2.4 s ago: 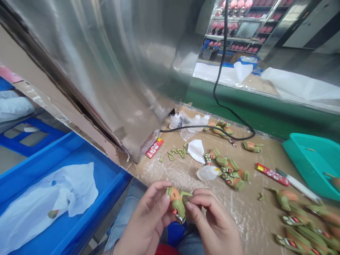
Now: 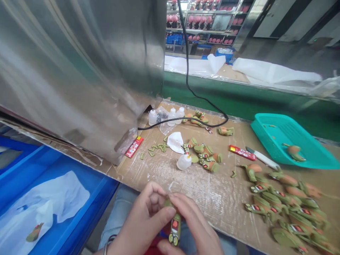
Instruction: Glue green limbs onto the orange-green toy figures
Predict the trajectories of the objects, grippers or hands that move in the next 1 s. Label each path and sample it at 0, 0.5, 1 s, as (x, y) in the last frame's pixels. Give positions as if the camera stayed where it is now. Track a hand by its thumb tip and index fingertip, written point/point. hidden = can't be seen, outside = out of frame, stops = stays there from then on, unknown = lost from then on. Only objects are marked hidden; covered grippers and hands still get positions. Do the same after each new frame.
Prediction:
orange-green toy figure: (211, 166) (211, 166) (179, 204)
left hand: (175, 205)/(168, 198) (173, 204)/(172, 196) (177, 217)/(181, 194)
right hand: (166, 242)/(174, 198) (233, 172)/(236, 164) (184, 199)/(187, 197)

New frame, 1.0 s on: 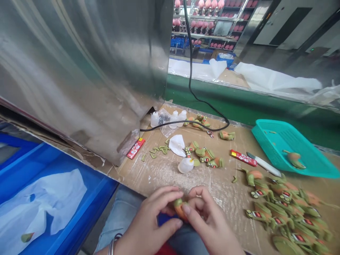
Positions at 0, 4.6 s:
orange-green toy figure: (181, 208) (150, 193)
translucent glue bottle with yellow tip: (186, 165) (199, 203)
left hand: (179, 222)/(183, 199) (152, 192)/(148, 179)
right hand: (187, 204)/(190, 201) (191, 200)/(200, 186)

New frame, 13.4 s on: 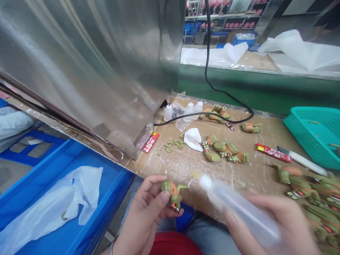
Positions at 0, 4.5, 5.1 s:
translucent glue bottle with yellow tip: (242, 212) (215, 165) (215, 165)
right hand: (226, 201)/(235, 197) outside unknown

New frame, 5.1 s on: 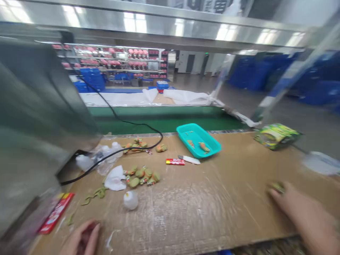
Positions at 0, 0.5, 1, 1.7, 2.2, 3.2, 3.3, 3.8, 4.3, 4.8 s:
flat red pack with yellow end: (175, 162) (172, 163) (150, 190) (131, 197) (131, 197) (131, 198) (131, 199) (130, 198) (129, 199) (128, 199)

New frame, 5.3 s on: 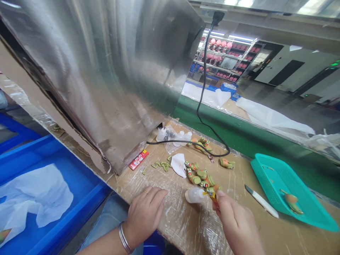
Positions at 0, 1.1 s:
flat red pack with yellow end: (214, 200) (242, 185)
right hand: (219, 191)/(215, 211) (208, 182)/(209, 177)

